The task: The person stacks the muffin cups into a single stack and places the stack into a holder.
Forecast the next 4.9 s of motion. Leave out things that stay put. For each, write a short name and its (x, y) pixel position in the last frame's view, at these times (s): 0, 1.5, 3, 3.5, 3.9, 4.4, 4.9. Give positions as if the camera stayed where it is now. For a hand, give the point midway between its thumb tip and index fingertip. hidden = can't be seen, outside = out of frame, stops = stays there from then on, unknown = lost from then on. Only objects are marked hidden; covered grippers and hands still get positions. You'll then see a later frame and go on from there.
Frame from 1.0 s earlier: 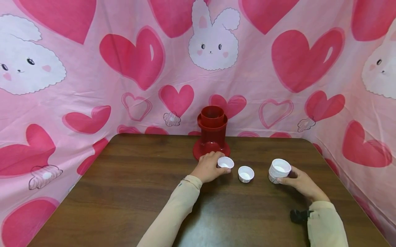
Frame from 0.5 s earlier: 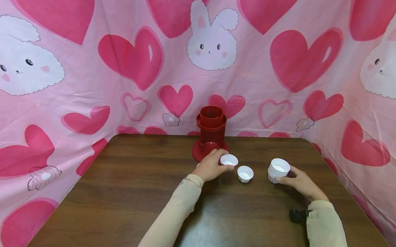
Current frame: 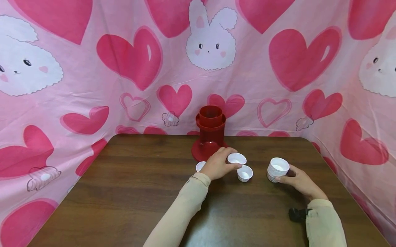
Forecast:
white paper muffin cup: (237, 161) (269, 157) (280, 165) hidden hidden hidden hidden
left hand: (240, 161) (273, 158) (284, 166) (276, 174) (261, 171) (249, 173) (249, 174)

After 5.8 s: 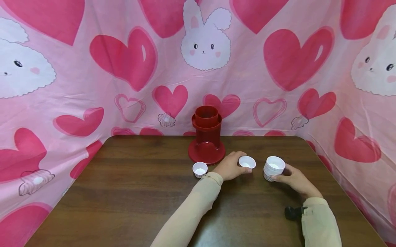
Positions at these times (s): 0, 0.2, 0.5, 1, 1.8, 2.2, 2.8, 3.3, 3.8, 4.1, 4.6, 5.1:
white paper muffin cup: (247, 163) (249, 161) (255, 159) (259, 158) (264, 155) (269, 156) (276, 157) (276, 163) hidden hidden hidden hidden
left hand: (250, 164) (253, 162) (259, 160) (263, 158) (268, 155) (273, 157) (280, 157) (279, 163) (276, 165) (270, 169) (249, 172) (218, 161)

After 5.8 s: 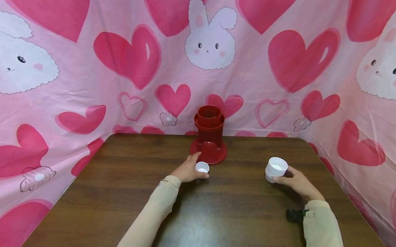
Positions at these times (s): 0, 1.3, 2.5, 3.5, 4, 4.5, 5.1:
white paper muffin cup: (202, 169) (214, 164) (247, 158) (259, 156) (267, 156) (271, 157) (278, 158)
left hand: (205, 165) (219, 164) (250, 158) (263, 156) (270, 156) (274, 157) (282, 157)

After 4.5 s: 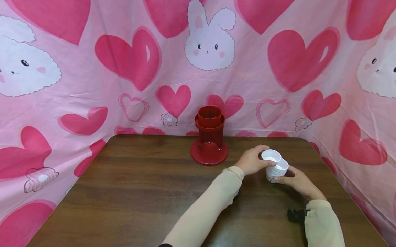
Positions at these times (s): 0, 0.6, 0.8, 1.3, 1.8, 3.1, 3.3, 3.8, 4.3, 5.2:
white paper muffin cup: (271, 157) (278, 158) (281, 162) (279, 165) hidden hidden hidden hidden hidden hidden
stack of white muffin cups: (277, 172) (277, 172) (277, 172) (277, 172) (277, 169) (241, 136) (236, 132) (226, 118) (216, 103) (208, 105)
left hand: (274, 156) (283, 157) (285, 161) (279, 167) (275, 168) (239, 135) (235, 130) (224, 116) (215, 101) (206, 103)
right hand: (277, 174) (277, 174) (277, 174) (278, 174) (281, 171) (244, 137) (240, 132) (230, 118) (218, 103) (212, 105)

